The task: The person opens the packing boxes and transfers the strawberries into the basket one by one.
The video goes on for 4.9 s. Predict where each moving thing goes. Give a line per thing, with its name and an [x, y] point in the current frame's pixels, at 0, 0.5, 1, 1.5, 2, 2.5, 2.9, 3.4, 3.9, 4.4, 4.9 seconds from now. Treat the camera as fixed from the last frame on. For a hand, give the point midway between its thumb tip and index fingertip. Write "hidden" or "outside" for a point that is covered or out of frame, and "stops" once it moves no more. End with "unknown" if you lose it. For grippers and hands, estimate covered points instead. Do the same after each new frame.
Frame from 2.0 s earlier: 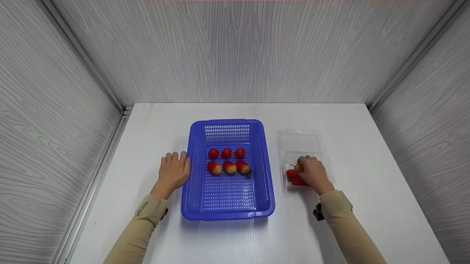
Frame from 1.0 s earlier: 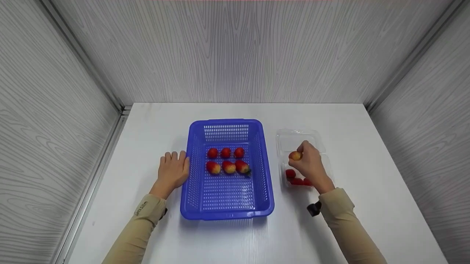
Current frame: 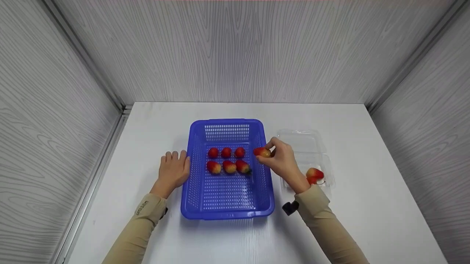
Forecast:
red and yellow strawberry: [262, 153] [238, 162] [220, 174] [215, 182] stops
right hand: [259, 151] [233, 159] [218, 173] [213, 179] [213, 179] [212, 179] [211, 180] [215, 179] [230, 167] [286, 148] [312, 157]

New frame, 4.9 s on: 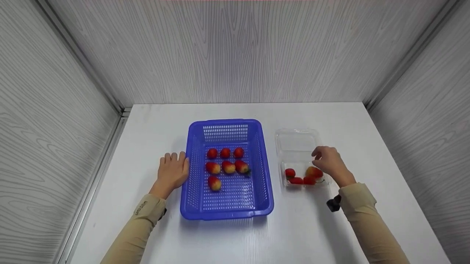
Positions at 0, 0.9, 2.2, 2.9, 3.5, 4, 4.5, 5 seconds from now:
red and yellow strawberry: [314, 172] [310, 171] [308, 164] [308, 162] [300, 158] [287, 158] [262, 165] [241, 171]
right hand: [311, 156] [307, 165] [302, 162] [300, 160] [292, 156] [281, 158] [256, 163] [234, 169]

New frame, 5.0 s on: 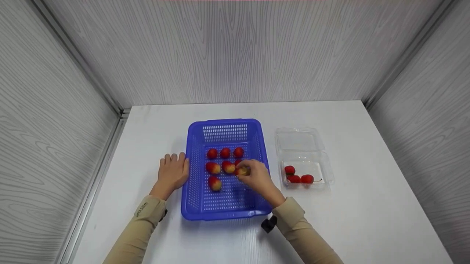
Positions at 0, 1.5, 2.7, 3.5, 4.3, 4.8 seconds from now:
red and yellow strawberry: [242, 171] [229, 181] stops
right hand: [235, 169] [229, 176] [229, 175] [276, 148] [292, 172] [288, 174]

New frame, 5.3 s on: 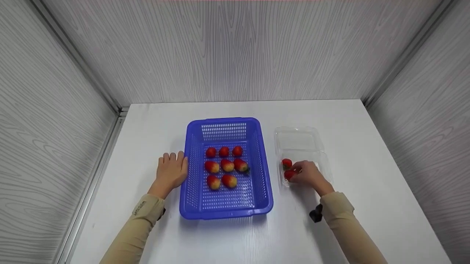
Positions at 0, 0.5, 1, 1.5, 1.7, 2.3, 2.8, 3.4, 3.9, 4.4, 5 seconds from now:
red and yellow strawberry: [290, 175] [295, 167] [282, 161] [256, 162] [250, 166] [242, 172] [241, 180] [240, 180] [241, 180] [245, 183] [245, 183]
right hand: [287, 172] [294, 164] [279, 158] [253, 160] [247, 163] [239, 170] [240, 177] [240, 177] [241, 174] [261, 157] [290, 155]

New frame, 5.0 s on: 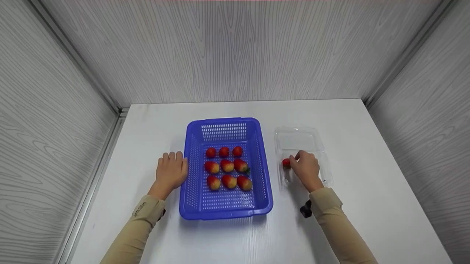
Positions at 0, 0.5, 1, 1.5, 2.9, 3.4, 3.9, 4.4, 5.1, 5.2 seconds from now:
small red strawberry: [286, 163] [287, 164] [289, 163] [290, 162] [249, 165] [222, 184] [215, 198] stops
right hand: [290, 155] [284, 160] [285, 159] [286, 160] [244, 161] [216, 180] [212, 193] [210, 196] [213, 189] [218, 186]

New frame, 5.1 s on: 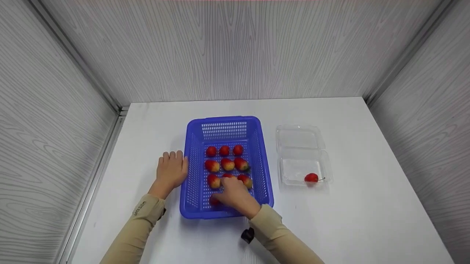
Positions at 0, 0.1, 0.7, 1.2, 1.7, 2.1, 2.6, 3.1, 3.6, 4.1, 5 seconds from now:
red strawberry with thin stem: [311, 177] [311, 177] [311, 178] [310, 178] [309, 175] [310, 167] [307, 149] [273, 158] [238, 188] [233, 196] [230, 201]
right hand: [214, 188] [218, 185] [280, 155] [308, 172] [306, 171] [305, 164] [301, 146] [270, 155] [233, 185] [231, 193] [232, 186]

